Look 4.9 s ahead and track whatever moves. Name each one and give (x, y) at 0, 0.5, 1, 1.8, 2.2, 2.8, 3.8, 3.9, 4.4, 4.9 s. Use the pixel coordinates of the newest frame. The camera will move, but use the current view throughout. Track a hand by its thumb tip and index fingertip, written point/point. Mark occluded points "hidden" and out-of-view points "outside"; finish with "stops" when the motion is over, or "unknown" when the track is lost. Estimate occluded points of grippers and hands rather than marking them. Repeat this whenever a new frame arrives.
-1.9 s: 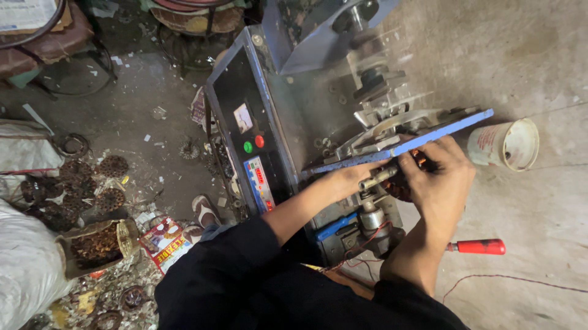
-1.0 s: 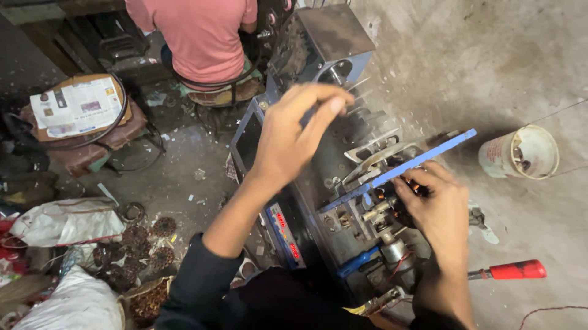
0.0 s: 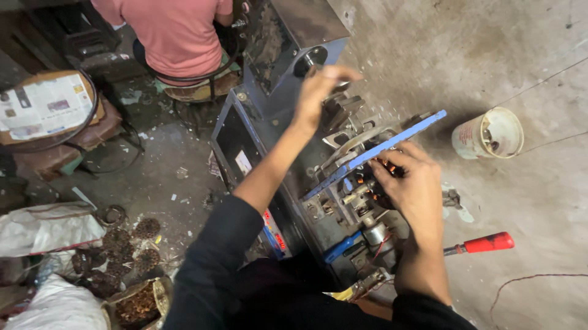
round motor stator with copper coils: (386, 182) (384, 183) (386, 181) (378, 192) (389, 201) (403, 187) (401, 182) stops
left hand: (333, 70)/(354, 76) (340, 214)/(341, 204) (384, 198)/(365, 166) (372, 206)/(369, 177) (374, 216)/(370, 171) (374, 171)/(384, 164) (363, 184)/(375, 150) (364, 181)/(375, 148) (362, 212)/(368, 204) (264, 234)/(259, 207)
right hand: (374, 165)/(379, 152) (374, 166)/(379, 153) (379, 163)/(384, 147) (375, 186)/(380, 173) (396, 194)/(403, 185) (400, 174)/(405, 160) (392, 159)/(400, 150) (391, 159)/(402, 150) (396, 158)/(404, 148) (392, 162)/(398, 148)

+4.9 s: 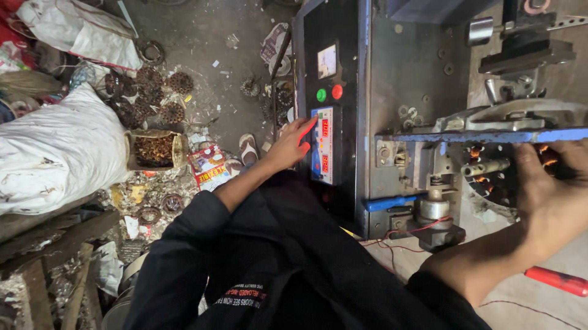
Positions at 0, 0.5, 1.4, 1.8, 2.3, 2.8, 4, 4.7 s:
round motor stator with copper coils: (510, 171) (511, 173) (501, 159) (503, 157) (503, 150) (499, 159) (497, 163) (503, 141)
left hand: (305, 145)/(314, 117) (381, 160)/(393, 157) (459, 137)/(488, 130) (453, 135)/(489, 126) (455, 139)/(492, 118) (451, 143)/(487, 126) (446, 142)/(486, 134) (455, 134)/(494, 116)
right hand: (519, 148)/(543, 135) (521, 146)/(536, 138) (520, 136)/(545, 124) (518, 138)/(540, 130) (514, 130)/(531, 120) (518, 142)/(541, 128) (519, 141)/(544, 128) (517, 124)/(523, 112)

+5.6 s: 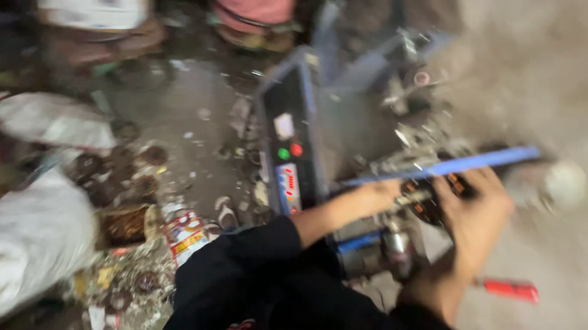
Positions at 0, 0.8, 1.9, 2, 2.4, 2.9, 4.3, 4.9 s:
left hand: (406, 198)/(417, 192) (396, 183)/(413, 169) (398, 183)/(410, 168) (395, 186)/(411, 168) stops

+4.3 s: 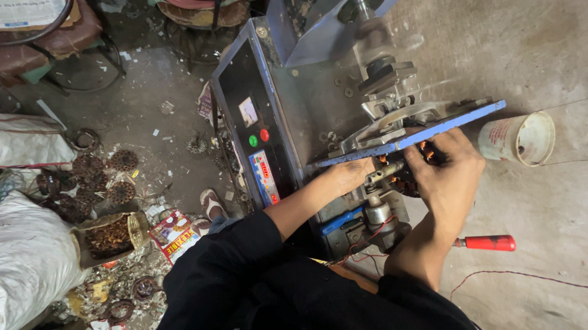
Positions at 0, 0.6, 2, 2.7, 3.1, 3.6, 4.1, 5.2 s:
left hand: (371, 155)/(383, 132) (369, 155)/(385, 132) (366, 157)/(383, 128) (361, 158)/(390, 129) (362, 182)/(376, 168) (280, 76)/(284, 70) (350, 74)/outside (398, 180)/(390, 144)
right hand: (408, 145)/(415, 126) (409, 145)/(416, 125) (408, 142)/(415, 122) (410, 142)/(416, 121) (406, 148)/(413, 124) (403, 144)/(413, 126) (402, 140)/(414, 122) (407, 154)/(425, 136)

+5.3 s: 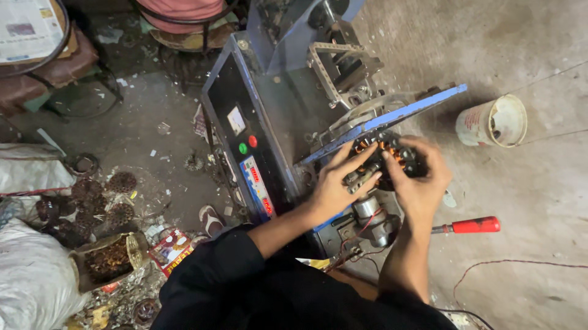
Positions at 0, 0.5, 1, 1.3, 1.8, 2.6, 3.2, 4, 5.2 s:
round motor stator with copper coils: (384, 162) (376, 170) (403, 160) (398, 156) (399, 154) (397, 156) stops
left hand: (378, 178)/(373, 143) (371, 184)/(360, 141) (373, 141)/(384, 136) (356, 154)/(376, 135) (363, 135)/(368, 128) (254, 154)/(238, 143) (242, 157)/(244, 148) (357, 146)/(369, 137) (375, 142)/(379, 130)
right hand: (387, 154)/(404, 140) (380, 160)/(396, 145) (406, 147)/(414, 133) (395, 138)/(404, 122) (394, 132)/(406, 121) (392, 132)/(401, 120) (389, 132)/(397, 119) stops

